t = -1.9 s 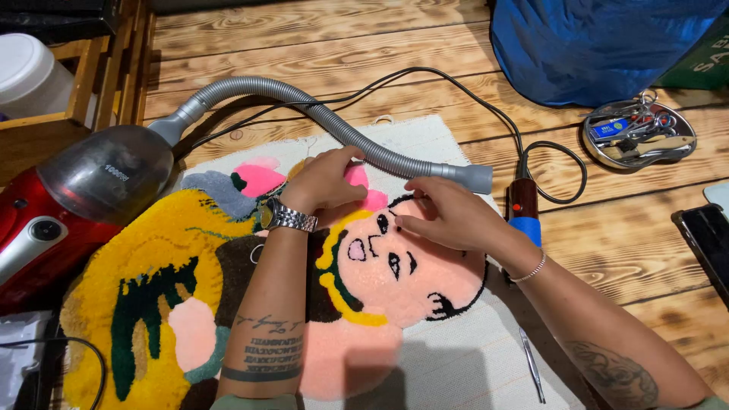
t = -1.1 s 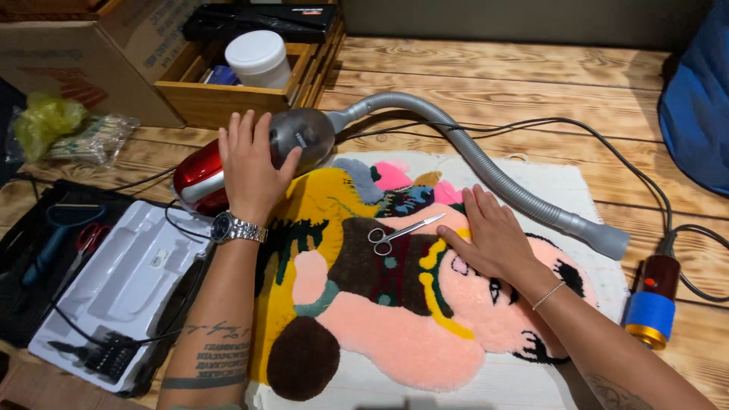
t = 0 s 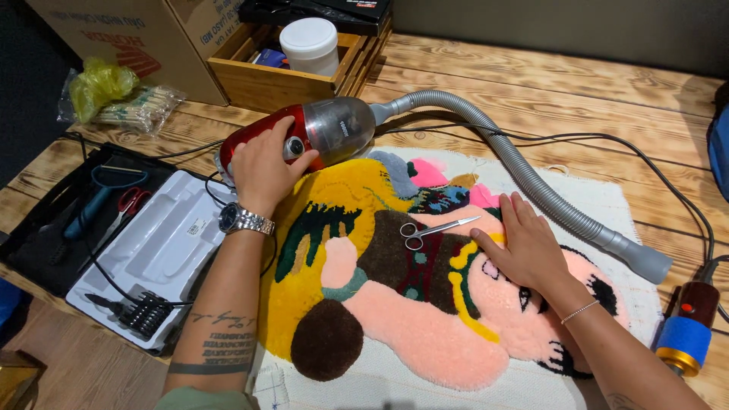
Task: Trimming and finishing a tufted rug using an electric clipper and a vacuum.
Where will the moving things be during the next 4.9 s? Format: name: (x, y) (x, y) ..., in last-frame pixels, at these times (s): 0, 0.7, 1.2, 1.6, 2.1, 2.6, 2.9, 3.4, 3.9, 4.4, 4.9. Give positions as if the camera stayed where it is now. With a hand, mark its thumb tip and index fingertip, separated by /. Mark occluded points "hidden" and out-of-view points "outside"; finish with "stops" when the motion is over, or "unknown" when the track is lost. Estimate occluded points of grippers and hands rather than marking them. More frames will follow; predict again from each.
red electric clipper with blue tape: (688, 328) (688, 328) (688, 328) (688, 328) (688, 328) (700, 339) (696, 343) (726, 340) (706, 329) (715, 330) (715, 331)
left hand: (314, 155)/(291, 120) (305, 143)/(293, 117) (337, 152)/(323, 118) (450, 232)/(452, 199) (461, 252)/(459, 216) (497, 263)/(488, 217) (519, 272)/(513, 225) (547, 267)/(540, 226) (465, 206)/(459, 171) (291, 164)/(284, 152) (288, 155)/(272, 139)
right hand: (474, 235)/(507, 196) (474, 232)/(506, 193) (475, 244)/(504, 201) (501, 300)/(526, 250) (586, 306)/(633, 264) (687, 329)/outside (677, 334)/(728, 316) (725, 333)/(718, 327) outside/(686, 325) outside/(692, 325) outside/(686, 329)

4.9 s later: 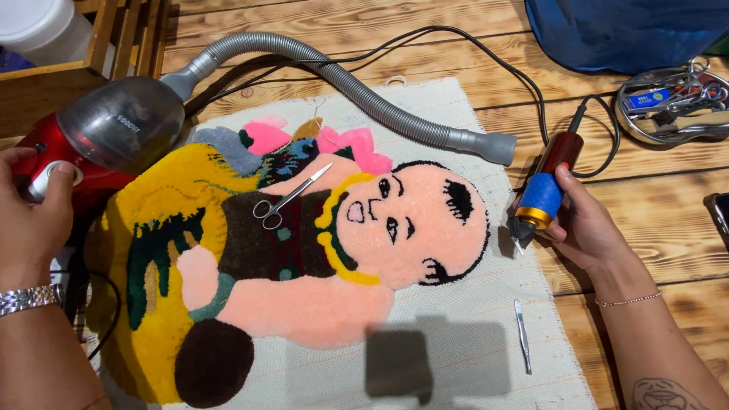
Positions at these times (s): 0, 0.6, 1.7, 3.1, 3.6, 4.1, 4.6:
red electric clipper with blue tape: (548, 184) (555, 187) (561, 119) (450, 115) (457, 118) (465, 116) (472, 117)
grey vacuum hose with nozzle: (339, 79) (339, 79) (299, 91) (289, 111) stops
left hand: (69, 174)/(33, 163) (93, 166)/(51, 148) (423, 152)/(415, 128) (410, 229)/(403, 199) (420, 237)/(412, 208) (422, 234)/(415, 207) (430, 219)/(420, 197)
right hand: (563, 166)/(525, 193) (579, 161)/(550, 200) (554, 117)/(547, 125) (441, 137)/(442, 131) (447, 142)/(451, 136) (452, 137)/(455, 133) (458, 136)/(463, 131)

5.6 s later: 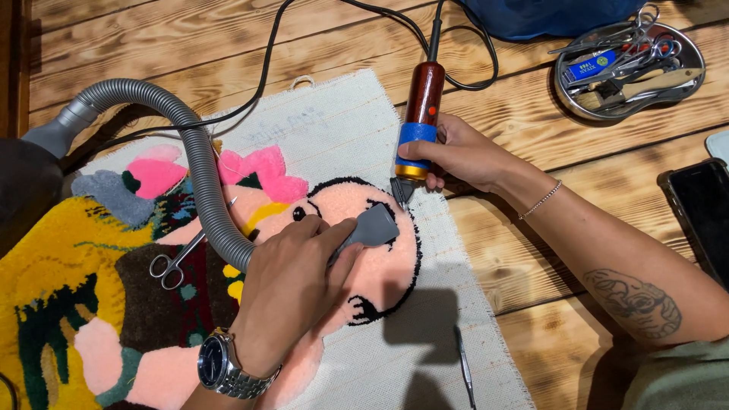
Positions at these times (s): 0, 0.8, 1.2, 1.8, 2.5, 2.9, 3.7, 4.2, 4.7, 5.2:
red electric clipper with blue tape: (420, 125) (428, 133) (436, 127) (447, 133) (454, 135) (452, 144) (458, 144) (463, 142) (459, 157) (463, 159)
left hand: (357, 251)/(350, 227) (356, 253)/(350, 231) (354, 254)/(351, 230) (357, 256)/(354, 230) (357, 259)/(355, 233) (356, 260)/(352, 237) (358, 263)/(355, 241) stops
right hand: (402, 151)/(408, 140) (412, 158)/(418, 147) (418, 153)/(423, 137) (429, 158)/(432, 146) (434, 154)/(438, 147) (431, 167)/(437, 154) (434, 160)/(442, 154) (441, 156)/(447, 151) (438, 173)/(446, 162) (440, 176)/(447, 168)

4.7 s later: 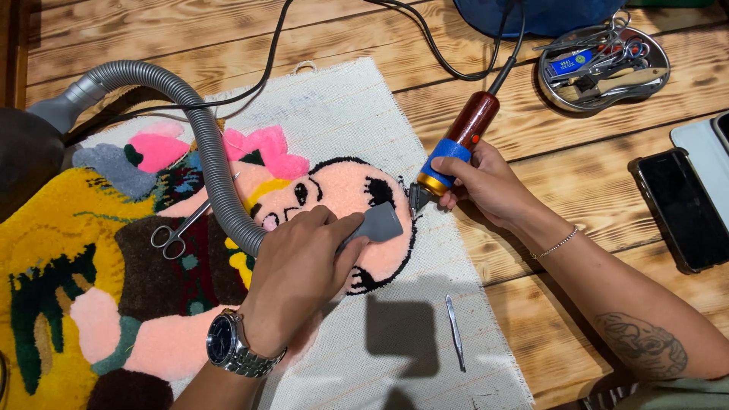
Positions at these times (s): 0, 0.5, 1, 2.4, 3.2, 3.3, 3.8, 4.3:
red electric clipper with blue tape: (458, 147) (462, 149) (466, 151) (507, 146) (499, 201) (500, 201) (504, 205) (526, 171)
grey vacuum hose with nozzle: (203, 123) (203, 122) (204, 125) (223, 115) (224, 103) (226, 103) (223, 93) (229, 104)
left hand: (363, 241)/(359, 222) (363, 242)/(359, 223) (363, 244)/(361, 225) (393, 179)/(375, 178) (390, 146)/(380, 144) (390, 143)/(380, 138) (377, 116)/(366, 111) (388, 165)/(383, 152)
right hand: (437, 161)/(444, 152) (439, 163)/(445, 158) (442, 163)/(445, 162) (498, 146)/(482, 152) (504, 202)/(478, 198) (504, 203)/(480, 201) (503, 207)/(486, 203) (535, 162)/(496, 160)

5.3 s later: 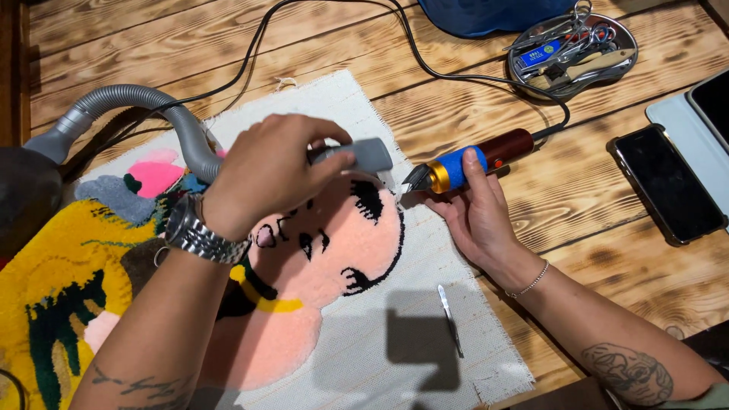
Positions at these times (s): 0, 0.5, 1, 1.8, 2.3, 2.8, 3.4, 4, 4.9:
red electric clipper with blue tape: (476, 162) (469, 145) (449, 143) (447, 143) (445, 143) (463, 133) (442, 128) (462, 133) (452, 134)
grey vacuum hose with nozzle: (186, 126) (184, 141) (183, 141) (180, 137) (179, 138) (180, 139) (175, 139) (176, 139) (169, 137)
left hand: (350, 153)/(345, 140) (343, 227)/(339, 209) (342, 226)/(336, 210) (341, 228)/(336, 211) stops
right hand: (474, 153)/(452, 157) (451, 148)/(456, 146) (429, 149)/(435, 144) (428, 147)/(433, 146) (427, 148)/(432, 146) (454, 120)/(451, 134) (410, 143)/(431, 128) (440, 133)/(443, 139) (423, 145)/(443, 132)

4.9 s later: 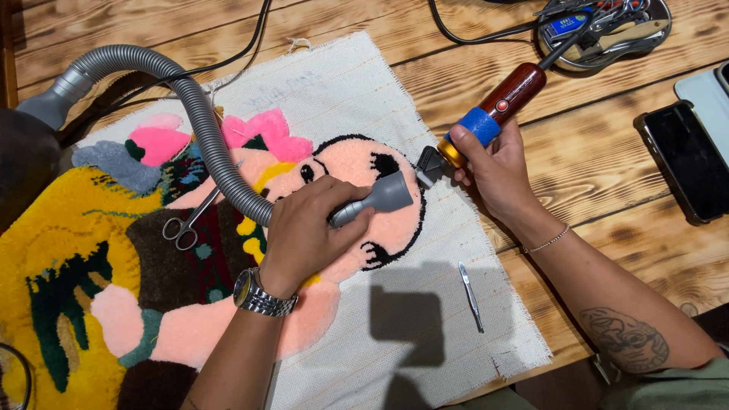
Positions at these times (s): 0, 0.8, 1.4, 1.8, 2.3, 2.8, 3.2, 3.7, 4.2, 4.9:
red electric clipper with blue tape: (487, 118) (478, 116) (472, 113) (470, 112) (470, 111) (471, 111) (474, 110) (508, 124) (542, 136) (522, 152)
right hand: (457, 129)/(475, 116) (442, 126)/(470, 113) (434, 123)/(467, 109) (434, 124)/(464, 109) (433, 122)/(464, 109) (434, 123)/(464, 110) (437, 119)/(466, 109) (480, 124)/(492, 124) (508, 141)/(528, 133) (492, 156)/(492, 165)

